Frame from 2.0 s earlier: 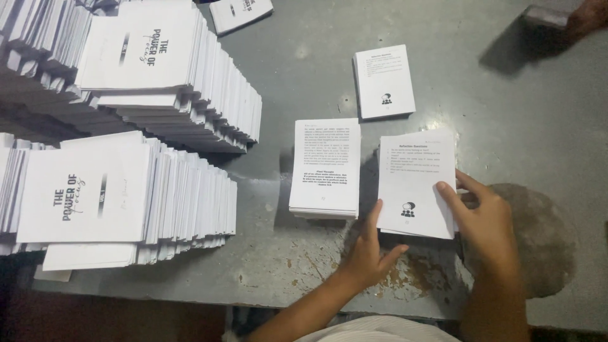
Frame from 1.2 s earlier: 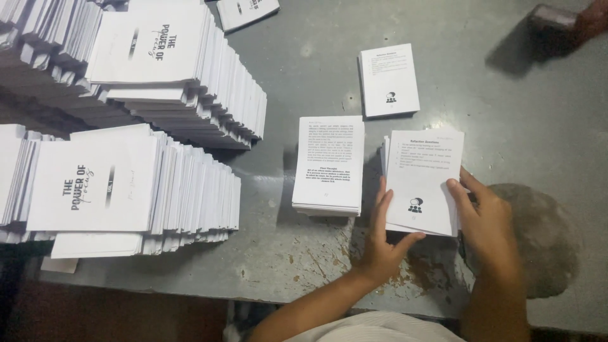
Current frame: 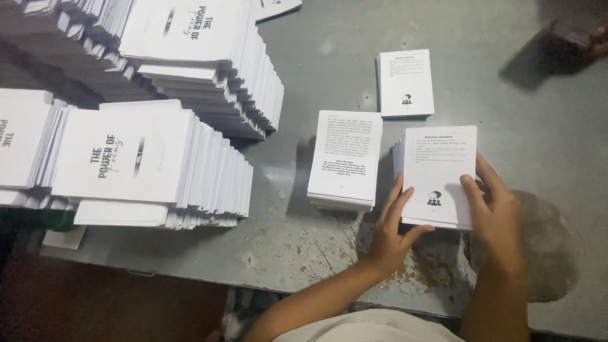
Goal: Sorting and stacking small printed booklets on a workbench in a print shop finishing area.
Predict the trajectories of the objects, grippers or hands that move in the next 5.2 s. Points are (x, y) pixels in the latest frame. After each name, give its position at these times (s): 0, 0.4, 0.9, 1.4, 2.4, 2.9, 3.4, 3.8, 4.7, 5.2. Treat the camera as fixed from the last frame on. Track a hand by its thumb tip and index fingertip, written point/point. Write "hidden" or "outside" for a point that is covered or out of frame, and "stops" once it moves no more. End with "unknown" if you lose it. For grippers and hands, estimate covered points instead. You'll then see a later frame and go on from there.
booklet pages with Power of Focus title: hidden hidden hidden hidden hidden (342, 142) (344, 155) (345, 156) (304, 241) (305, 252)
left hand: (430, 226)/(409, 188) (430, 253)/(408, 207) (328, 239)/(324, 228) (324, 242)/(327, 236) (368, 264)/(372, 255) (333, 149)/(349, 158) (339, 149)/(351, 164) (345, 154)/(346, 159) (259, 326)/(323, 318) (343, 259)/(367, 280)
right hand: (466, 180)/(476, 154) (509, 173)/(521, 150) (526, 199)/(549, 179) (504, 204)/(515, 192) (469, 201)/(481, 178) (375, 153)/(365, 111) (371, 169)/(356, 153) (376, 156)/(361, 140) (330, 266)/(323, 256) (387, 274)/(379, 265)

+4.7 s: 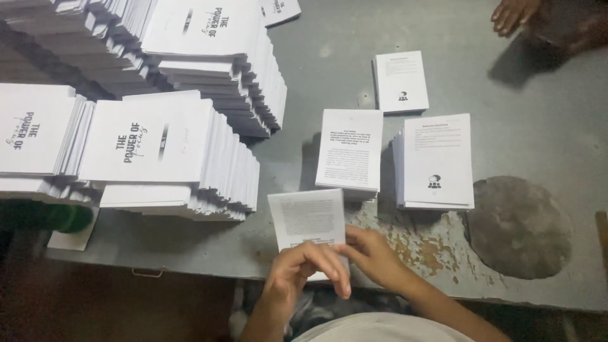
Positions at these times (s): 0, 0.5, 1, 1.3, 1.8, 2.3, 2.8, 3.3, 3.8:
booklet pages with Power of Focus title: (309, 226) (308, 242) stops
thin page bundle with people icon: hidden hidden (431, 141) (431, 144) (430, 168) (429, 172) (435, 178) (448, 165) (383, 256)
left hand: (280, 278)/(335, 278) (350, 224)/(372, 244) (431, 153)/(456, 170) (426, 155)/(457, 167) (424, 169)/(434, 159) (418, 173)/(437, 168) (423, 183)/(438, 192) (383, 207)/(410, 204) (295, 284)/(307, 299)
right hand: (334, 248)/(327, 240) (388, 254)/(379, 247) (450, 150)/(457, 117) (457, 148)/(460, 128) (464, 165)/(461, 164) (459, 171)/(458, 169) (452, 174)/(453, 130) (468, 160)/(478, 170) (397, 233)/(392, 222)

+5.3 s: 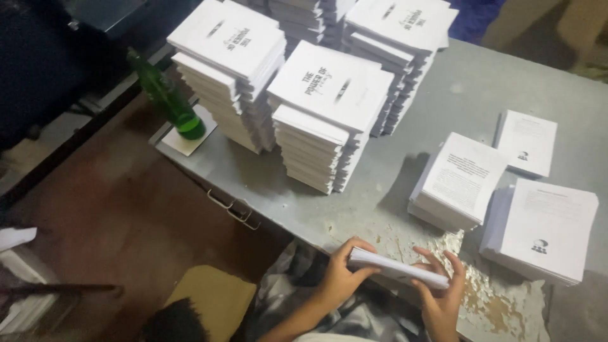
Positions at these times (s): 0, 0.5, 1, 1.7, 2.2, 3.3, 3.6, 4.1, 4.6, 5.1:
booklet pages with Power of Focus title: (399, 269) (401, 277) (397, 264) (359, 77) (347, 80) (339, 86) (335, 85) (329, 86) stops
left hand: (381, 268)/(372, 253) (372, 263)/(367, 260) (365, 259)/(360, 249) (219, 200)/(244, 191) (102, 195)/(127, 186) (124, 196)/(150, 187) (128, 195)/(153, 186) (132, 189)/(148, 177) (311, 233)/(319, 239) (429, 249)/(450, 257)
right hand: (414, 280)/(437, 257) (419, 275)/(413, 270) (417, 278)/(431, 262) (390, 66)/(395, 66) (367, 67)/(395, 50) (361, 77)/(389, 51) (362, 75)/(378, 63) (403, 90)/(448, 20) (490, 226)/(493, 203) (462, 133)/(480, 138)

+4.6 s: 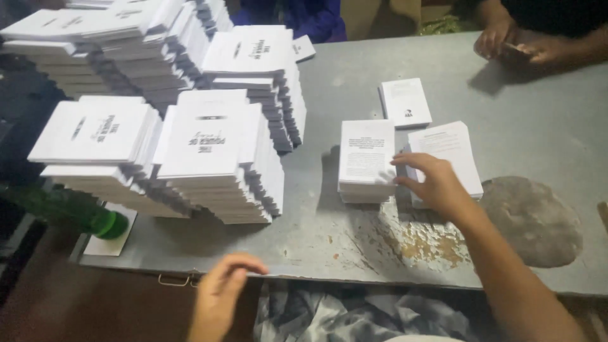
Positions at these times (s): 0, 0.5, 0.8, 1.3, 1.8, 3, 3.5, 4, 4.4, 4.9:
thick stack of text pages: (367, 156) (363, 154) (361, 163) (344, 193) (340, 194) (356, 148) (362, 145) stops
booklet pages with Power of Focus title: hidden hidden hidden hidden hidden hidden hidden (357, 135) (363, 148) (368, 148)
left hand: (243, 268)/(257, 269) (368, 224)/(388, 222) (349, 208)/(370, 212) (292, 251)/(316, 247) (305, 241)/(325, 235) (326, 143)/(332, 144) (325, 146)/(330, 135) (362, 141)/(372, 137) (372, 142)/(369, 146) (371, 144)/(373, 152)
right hand: (396, 182)/(389, 163) (347, 117)/(365, 114) (334, 121)/(368, 133) (345, 155)/(375, 177) (370, 153)/(368, 176) (368, 198)/(387, 162) (401, 178)/(398, 173) (380, 137)/(377, 115) (384, 151)/(384, 150) (387, 152)/(387, 148)

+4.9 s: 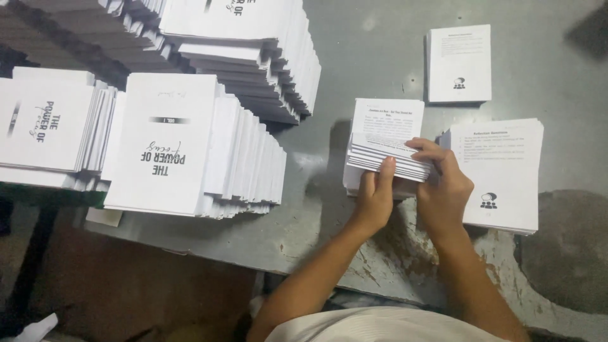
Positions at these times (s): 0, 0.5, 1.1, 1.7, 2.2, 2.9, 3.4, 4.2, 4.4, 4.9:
booklet pages with Power of Focus title: (388, 155) (385, 165) (344, 250) (343, 246) (343, 246) (343, 246) (343, 246) (343, 246) (343, 246) (348, 277)
thin page bundle with people icon: hidden hidden hidden (491, 139) (490, 163) (493, 189) (488, 193) (535, 198) (449, 261) (407, 277)
left hand: (393, 153)/(396, 151) (388, 183)/(381, 158) (348, 324)/(388, 330) (486, 154)/(519, 173) (476, 168)/(515, 162) (483, 187)/(497, 173) (477, 194)/(493, 217) (327, 264)/(326, 303) (309, 286)/(318, 299) (340, 310)/(341, 297)
right hand: (414, 160)/(415, 160) (421, 158)/(410, 151) (363, 247)/(364, 254) (514, 155)/(534, 114) (527, 167)/(533, 161) (532, 189)/(530, 186) (514, 192)/(558, 148) (565, 186)/(557, 161) (469, 233)/(456, 222) (429, 263)/(426, 235)

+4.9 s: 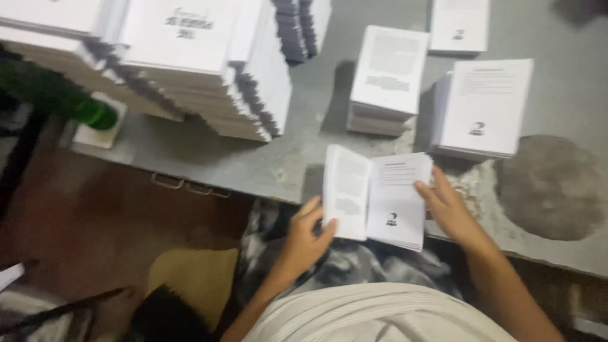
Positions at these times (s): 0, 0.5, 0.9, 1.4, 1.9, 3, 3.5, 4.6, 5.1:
booklet pages with Power of Focus title: (346, 193) (370, 216) (353, 197) (358, 193) (358, 191) (301, 193) (245, 10) (208, 0) (205, 2)
left hand: (336, 220)/(337, 212) (353, 213)/(341, 164) (332, 205)/(324, 187) (331, 201)/(325, 194) (322, 197)/(318, 187) (267, 194)/(260, 177) (106, 158)/(91, 106) (206, 90)/(190, 63) (201, 94)/(192, 63)
right hand: (421, 183)/(419, 164) (390, 224)/(384, 196) (376, 216)/(388, 167) (378, 201)/(378, 195) (381, 203)/(384, 187) (340, 211)/(337, 178) (265, 39)/(276, 38) (235, 7)/outside (234, 12)/outside

